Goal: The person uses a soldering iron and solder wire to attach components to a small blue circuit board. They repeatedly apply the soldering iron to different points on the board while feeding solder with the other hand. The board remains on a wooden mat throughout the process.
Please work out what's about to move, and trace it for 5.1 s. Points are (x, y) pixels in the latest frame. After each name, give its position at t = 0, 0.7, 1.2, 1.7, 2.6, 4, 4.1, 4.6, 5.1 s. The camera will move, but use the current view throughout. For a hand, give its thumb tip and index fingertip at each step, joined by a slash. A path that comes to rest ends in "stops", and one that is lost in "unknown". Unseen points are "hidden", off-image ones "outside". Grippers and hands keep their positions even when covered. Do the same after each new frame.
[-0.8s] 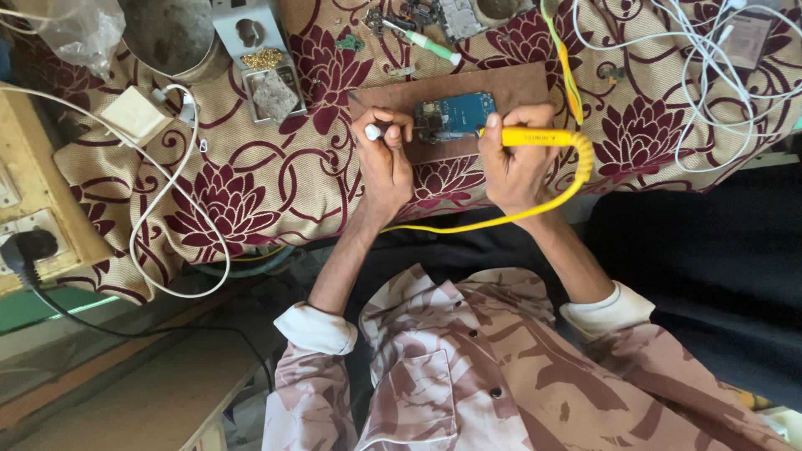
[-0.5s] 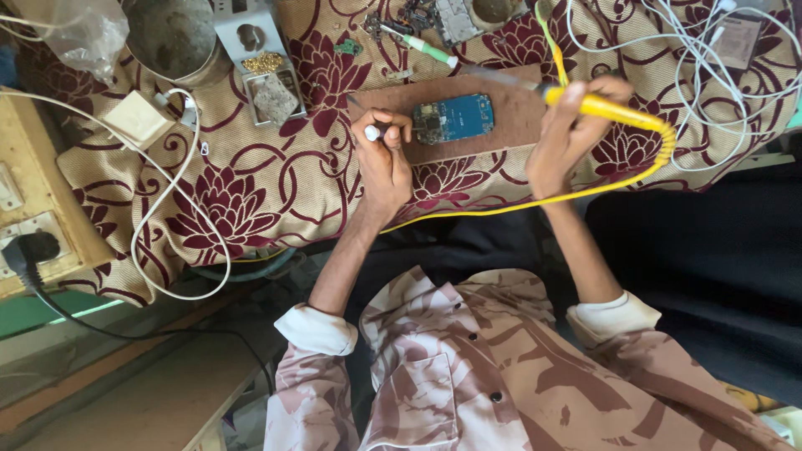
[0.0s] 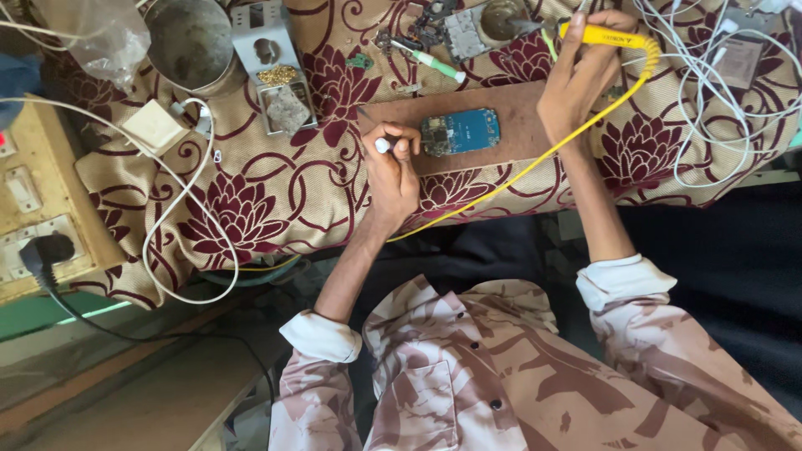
yellow soldering iron: (586, 33) (576, 23) (559, 15) (564, 11) (607, 34) (542, 150) stops
right hand: (576, 22)/(584, 25) (566, 27)/(578, 17) (548, 10)/(555, 7) (548, 0)/(557, 8) (620, 39)/(611, 21) (556, 146)/(550, 140) (556, 144)/(550, 140) (560, 141)/(553, 141) (561, 139)/(554, 138)

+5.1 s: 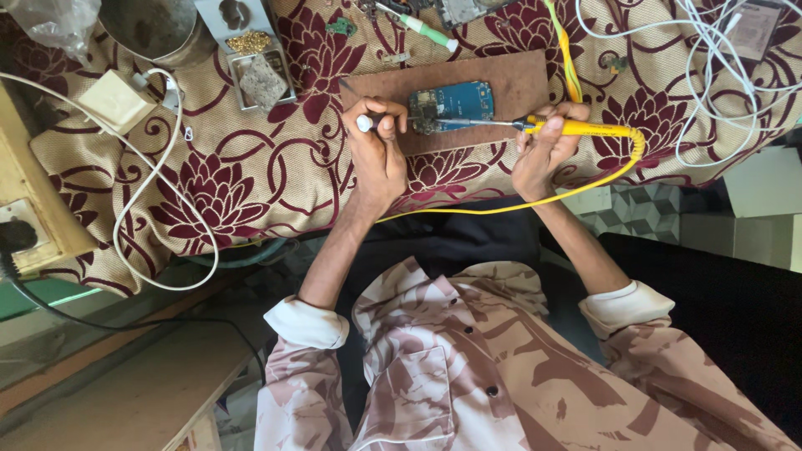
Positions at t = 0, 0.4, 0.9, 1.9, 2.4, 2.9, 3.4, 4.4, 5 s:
yellow soldering iron: (541, 125) (539, 128) (529, 124) (551, 113) (547, 121) (542, 123) (542, 106) (544, 85) (518, 65)
left hand: (387, 116)/(378, 105) (389, 114)/(381, 103) (394, 114)/(386, 105) (391, 119)/(382, 107) (389, 121)/(380, 109) (390, 115)/(381, 105) (392, 110)/(386, 101) stops
right hand: (559, 115)/(551, 114) (552, 122)/(551, 118) (522, 109)/(532, 114) (584, 100)/(579, 92) (569, 107)/(562, 105) (562, 110)/(558, 108) (536, 95)/(543, 97) (549, 69)/(545, 73) (508, 57)/(509, 73)

